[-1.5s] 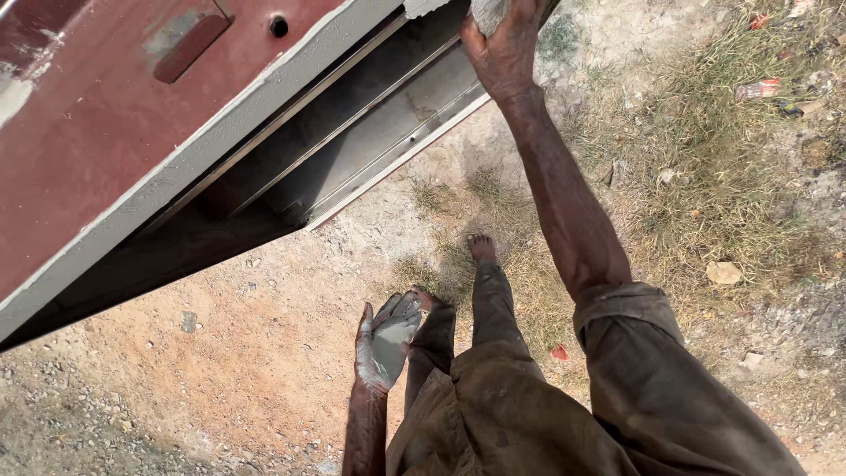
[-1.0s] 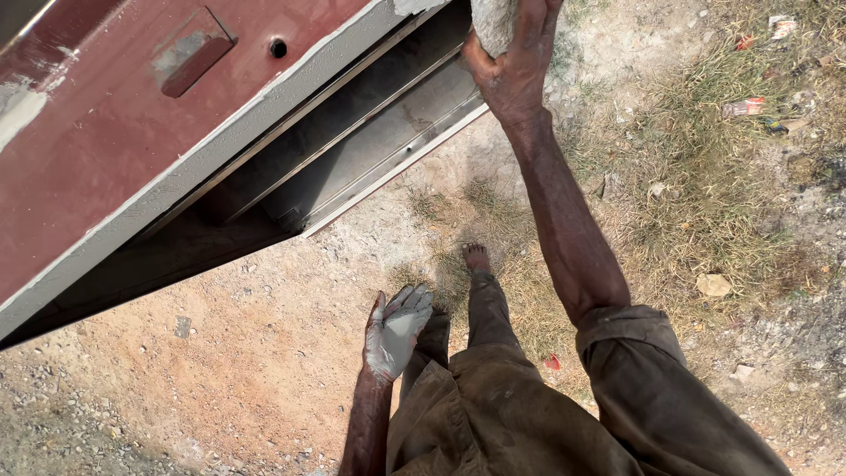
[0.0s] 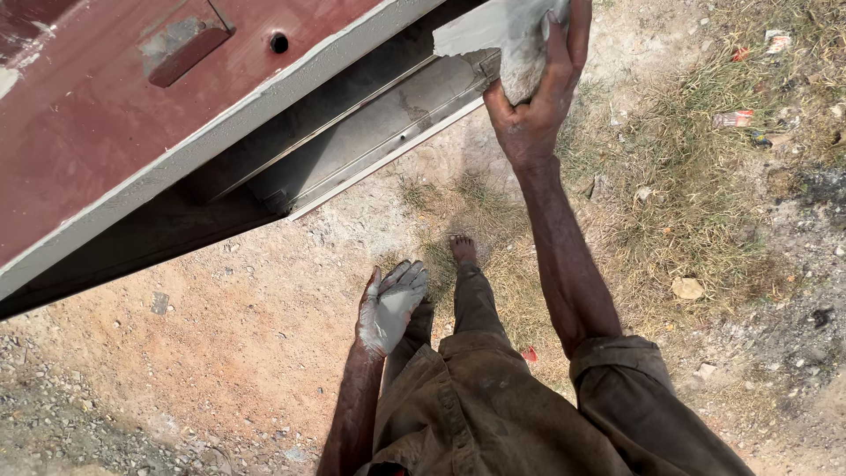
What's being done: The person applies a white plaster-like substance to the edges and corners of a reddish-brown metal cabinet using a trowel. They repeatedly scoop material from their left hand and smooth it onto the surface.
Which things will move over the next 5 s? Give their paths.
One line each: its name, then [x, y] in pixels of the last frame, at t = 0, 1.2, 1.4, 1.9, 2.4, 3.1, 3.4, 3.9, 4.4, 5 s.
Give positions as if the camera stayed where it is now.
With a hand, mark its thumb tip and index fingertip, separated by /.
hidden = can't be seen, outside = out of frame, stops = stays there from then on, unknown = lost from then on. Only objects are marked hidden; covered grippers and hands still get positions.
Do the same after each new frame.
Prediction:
plaster-coated T-shaped trowel: [513, 34] [377, 228] [455, 179] [537, 142] outside [192, 161] [195, 242] [422, 187] [406, 243] outside
left hand: [372, 271]/[409, 263] [332, 179]/[395, 140] [266, 196]/[327, 147] [306, 200]/[368, 144] [275, 265]/[312, 220] [264, 313]/[286, 265] [235, 323]/[251, 271] [235, 235]/[291, 183] [270, 179]/[346, 163] [330, 249]/[363, 236]
right hand: [499, 61]/[543, 23] [419, 272]/[386, 218] [469, 225]/[448, 169] [540, 179]/[525, 162] outside [235, 141]/[201, 151] [259, 244]/[203, 230] [450, 208]/[421, 187] [430, 264]/[409, 231] [501, 18]/outside

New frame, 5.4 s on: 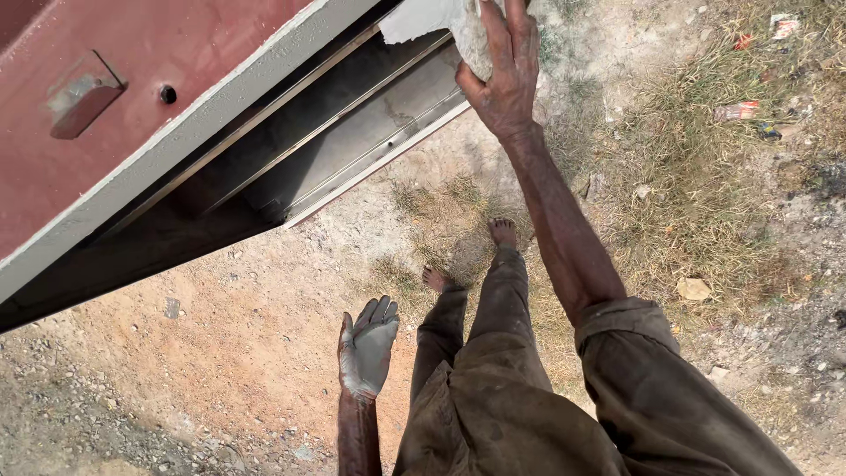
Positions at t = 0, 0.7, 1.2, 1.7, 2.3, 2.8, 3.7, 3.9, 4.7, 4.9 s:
plaster-coated T-shaped trowel: [456, 19] [462, 22] [469, 29] [512, 17] outside outside outside [481, 4] [480, 196] [403, 255]
left hand: [343, 314]/[376, 297] [352, 310]/[384, 297] [353, 308]/[387, 294] [357, 308]/[389, 294] [361, 301]/[391, 289] [365, 306]/[396, 294] [374, 301]/[402, 289] [376, 289]/[406, 279] [322, 230]/[375, 183] [341, 234]/[392, 185]
right hand: [468, 39]/outside [468, 50]/[498, 2] [462, 46]/[499, 7] [504, 40]/outside [497, 33]/outside outside [474, 23]/outside [468, 37]/[511, 2] [494, 247]/[462, 207] [438, 293]/[426, 245]

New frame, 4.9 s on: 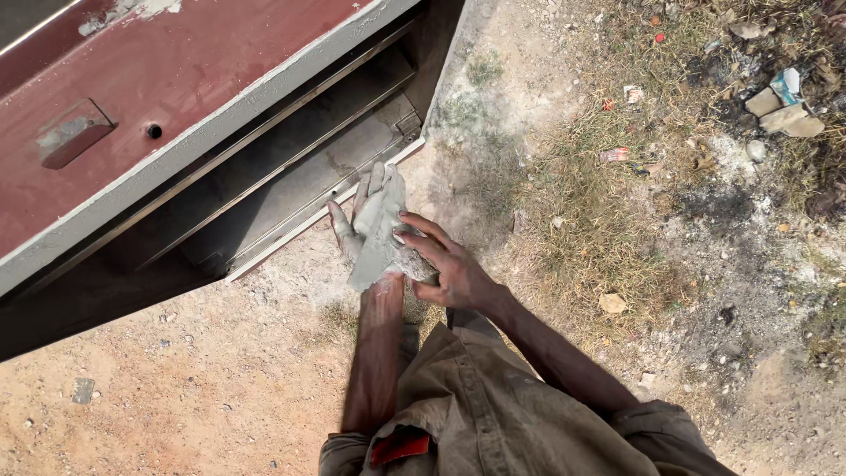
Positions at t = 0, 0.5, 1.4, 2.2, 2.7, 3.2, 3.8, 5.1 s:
plaster-coated T-shaped trowel: [387, 242] [473, 135] [475, 199] [433, 261] [521, 54] [506, 48] [442, 240] hidden
left hand: [328, 224]/[375, 185] [299, 237]/[343, 189] [334, 205]/[402, 163] [326, 237]/[373, 190] [316, 284]/[355, 248] [325, 293]/[360, 260] [344, 222]/[402, 194] [316, 299]/[352, 265]
right hand: [421, 279]/[410, 231] [479, 189]/[482, 140] [517, 224]/[476, 204] [457, 299]/[443, 256] [525, 18]/[519, 13] [518, 0]/[509, 12] [459, 282]/[443, 231] unknown

